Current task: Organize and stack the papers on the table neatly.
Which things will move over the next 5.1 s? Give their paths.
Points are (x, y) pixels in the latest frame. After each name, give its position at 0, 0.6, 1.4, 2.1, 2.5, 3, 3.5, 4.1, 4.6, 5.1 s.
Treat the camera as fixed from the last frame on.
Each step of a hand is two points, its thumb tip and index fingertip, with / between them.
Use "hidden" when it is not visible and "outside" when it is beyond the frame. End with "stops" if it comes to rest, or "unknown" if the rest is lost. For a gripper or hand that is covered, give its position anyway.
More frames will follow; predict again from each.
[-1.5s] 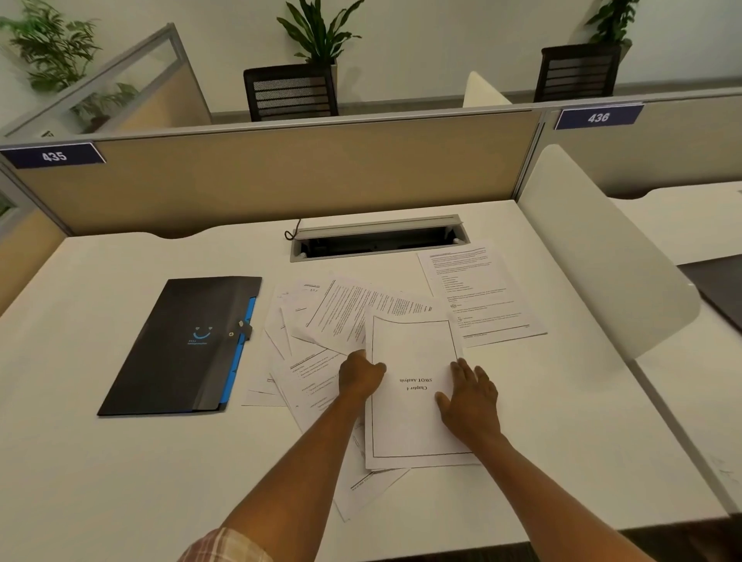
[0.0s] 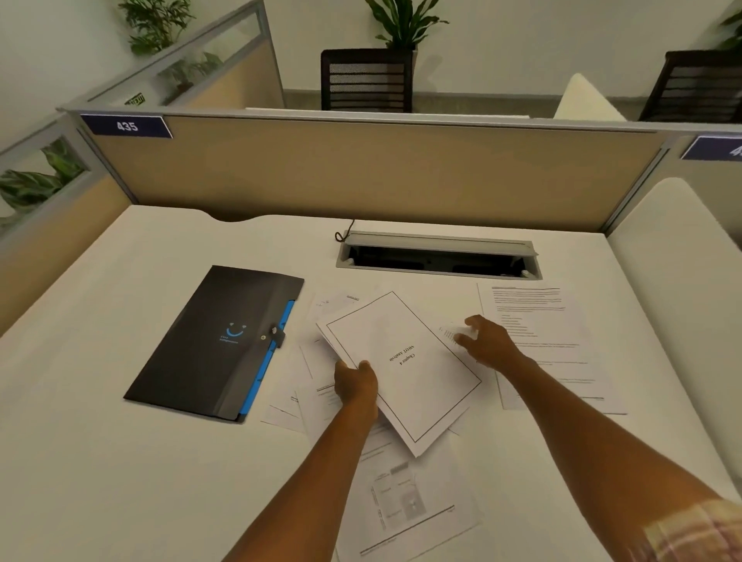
stack of printed papers: (401, 369) (413, 369) (415, 342) (374, 459) (374, 462) (381, 460) (380, 446) (374, 402) (375, 387) (373, 388)
left hand: (363, 367)/(346, 363) (375, 369)/(370, 363) (350, 376)/(362, 381) (327, 471)/(319, 474) (328, 471)/(320, 464) (345, 464)/(338, 453) (355, 439)/(351, 418) (328, 396)/(323, 388) (330, 377)/(320, 382) (329, 375)/(319, 380)
right hand: (455, 336)/(468, 324) (454, 356)/(467, 340) (468, 360)/(467, 345) (422, 471)/(432, 463) (422, 473)/(429, 472) (421, 474)/(431, 475) (431, 436)/(448, 427) (413, 400)/(418, 389) (411, 386)/(423, 373) (412, 386)/(424, 367)

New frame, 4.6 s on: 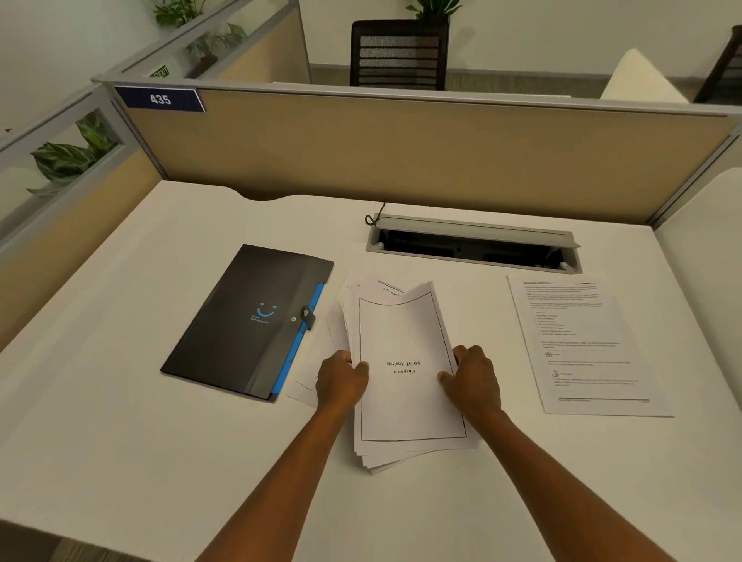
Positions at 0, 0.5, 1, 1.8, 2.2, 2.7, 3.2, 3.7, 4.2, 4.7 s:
stack of printed papers: (406, 374) (404, 376) (410, 376) (423, 357) (486, 358) (491, 362) (496, 373) (491, 377) (494, 380) (508, 369)
sheets with a box chart on top: hidden hidden hidden hidden (382, 364) (387, 369) (376, 353) (374, 352) (378, 344) (348, 278)
left hand: (362, 362)/(351, 366) (360, 360)/(350, 365) (379, 362)/(366, 353) (387, 327)/(385, 315) (381, 368)/(340, 356) (366, 362)/(337, 331) (351, 330)/(330, 314) (359, 343)/(323, 321) (361, 327)/(341, 315) (323, 279)/(313, 268)
right hand: (443, 376)/(455, 363) (443, 376)/(456, 357) (443, 379)/(456, 359) (455, 359)/(455, 342) (513, 370)/(516, 352) (518, 375)/(522, 357) (521, 384)/(525, 367) (519, 387)/(523, 371) (520, 389)/(524, 374) (530, 383)/(533, 370)

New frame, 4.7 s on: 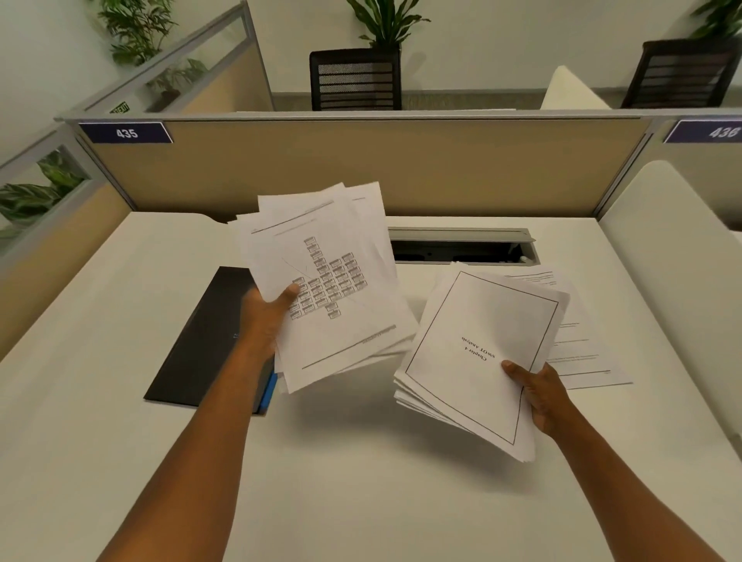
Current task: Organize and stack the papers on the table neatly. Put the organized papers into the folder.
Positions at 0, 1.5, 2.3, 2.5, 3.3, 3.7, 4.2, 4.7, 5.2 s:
stack of printed papers: (481, 356) (396, 388) (376, 370) (375, 371) (376, 386) (373, 384) (381, 315) (386, 316) (382, 328)
sheets with a box chart on top: (325, 285) (393, 371) (374, 358) (371, 359) hidden hidden hidden hidden hidden
printed text sheet: (567, 327) (567, 327) (547, 329) (547, 329) (386, 366) (369, 371) (381, 313) (388, 315) (386, 331)
left hand: (301, 287)/(291, 279) (358, 355)/(367, 349) (347, 352)/(342, 347) (345, 354)/(341, 349) (343, 349)/(353, 361) (349, 372)/(348, 362) (343, 325)/(350, 309) (347, 322)/(349, 305) (354, 321)/(352, 299)
right hand: (502, 365)/(503, 353) (434, 360)/(435, 355) (522, 378)/(530, 371) (530, 386)/(528, 378) (367, 418)/(365, 410) (354, 406)/(365, 389) (422, 331)/(432, 314) (425, 327)/(429, 310) (412, 324)/(425, 305)

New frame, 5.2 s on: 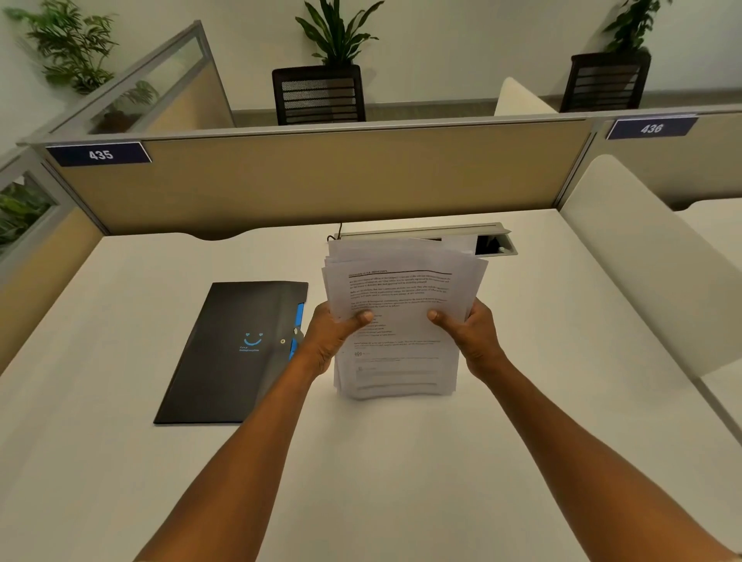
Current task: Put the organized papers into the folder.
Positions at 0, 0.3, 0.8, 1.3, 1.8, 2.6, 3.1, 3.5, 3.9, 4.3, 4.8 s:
stack of printed papers: (400, 317) (404, 310) (404, 314) (405, 311) (403, 308) (399, 310) (378, 270) (402, 279) (419, 289) (416, 286) (413, 293)
printed text sheet: (400, 322) (403, 313) (404, 315) (404, 313) (402, 310) (397, 312) (377, 271) (402, 280) (419, 289) (417, 285) (413, 290)
left hand: (373, 314)/(366, 295) (375, 311)/(367, 291) (375, 312)/(364, 295) (378, 309)/(368, 294) (371, 311)/(366, 300) (369, 306)/(361, 295) (353, 290)/(343, 280) (350, 295)/(342, 279) (351, 276)/(347, 258) (360, 288)/(357, 281) (364, 306)/(359, 294)
right hand: (429, 310)/(437, 292) (432, 310)/(440, 287) (432, 324)/(436, 306) (433, 315)/(437, 299) (463, 279)/(481, 259) (364, 291)/(378, 240) (431, 338)/(452, 331) (455, 316)/(461, 297) (476, 310)/(477, 293) (470, 307)/(470, 296) (464, 306)/(467, 286)

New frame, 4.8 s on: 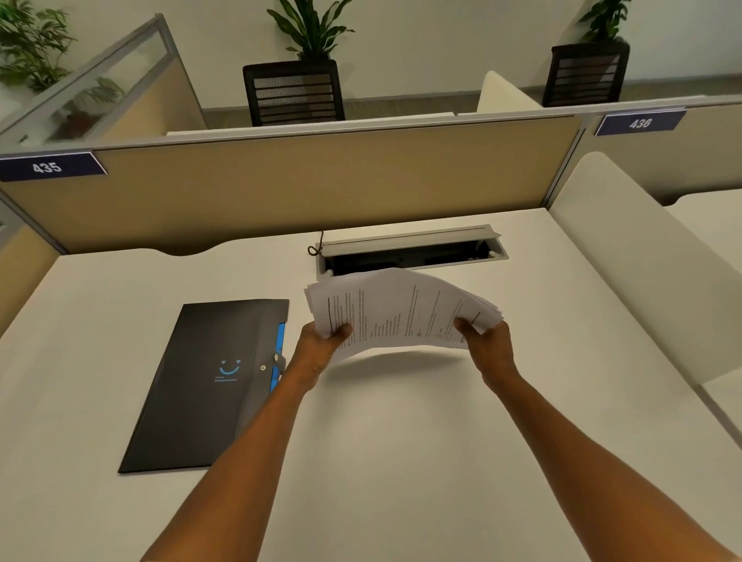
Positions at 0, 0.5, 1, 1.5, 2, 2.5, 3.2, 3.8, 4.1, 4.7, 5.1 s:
stack of printed papers: (402, 313) (402, 322) (401, 320) (407, 326) (390, 309) (330, 340) (360, 380) (359, 382) (357, 382) (350, 381) (326, 361)
printed text sheet: (402, 313) (402, 322) (401, 320) (407, 326) (390, 309) (330, 340) (360, 380) (359, 382) (357, 382) (350, 381) (326, 361)
left hand: (350, 329)/(344, 317) (350, 338)/(344, 324) (348, 339)/(340, 328) (320, 317)/(300, 306) (353, 350)/(354, 347) (291, 376)/(294, 369) (259, 382)/(239, 362) (270, 407)/(242, 369) (256, 391)/(257, 359) (251, 393)/(237, 367) (233, 390)/(231, 363)
right hand: (457, 324)/(460, 302) (457, 331)/(462, 313) (462, 343)/(459, 336) (456, 368)/(450, 355) (412, 377)/(417, 364) (405, 376)/(403, 364) (391, 373)/(388, 362) (391, 376)/(389, 365) (390, 375)/(388, 365) (384, 374)/(381, 366) (361, 357)/(361, 347)

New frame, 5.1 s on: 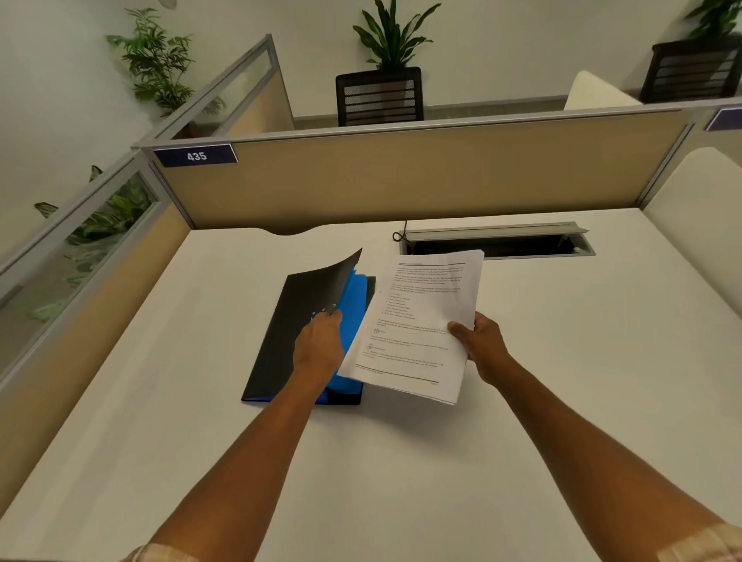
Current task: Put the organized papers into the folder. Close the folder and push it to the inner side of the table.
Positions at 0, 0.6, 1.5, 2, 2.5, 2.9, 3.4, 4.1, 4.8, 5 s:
stack of printed papers: (417, 324) (371, 325) (361, 299) hidden hidden hidden hidden hidden hidden hidden
printed text sheet: (417, 324) (371, 325) hidden hidden hidden hidden hidden hidden hidden hidden
black and blue smiley folder: (313, 336) (307, 332) (321, 330) (326, 331) stops
left hand: (338, 339)/(337, 316) (346, 335)/(338, 312) (361, 333)/(348, 303) (379, 349)/(364, 312) (383, 345)/(368, 310) (383, 338)/(373, 315) (361, 368)/(358, 332) stops
right hand: (450, 323)/(451, 314) (388, 317)/(389, 308) (348, 308)/(352, 315) (388, 327)/(389, 322) (381, 334)/(378, 324) (392, 325)/(386, 325) (404, 313)/(399, 318) (383, 341)/(373, 320) (376, 342)/(372, 319) (376, 344)/(372, 320)

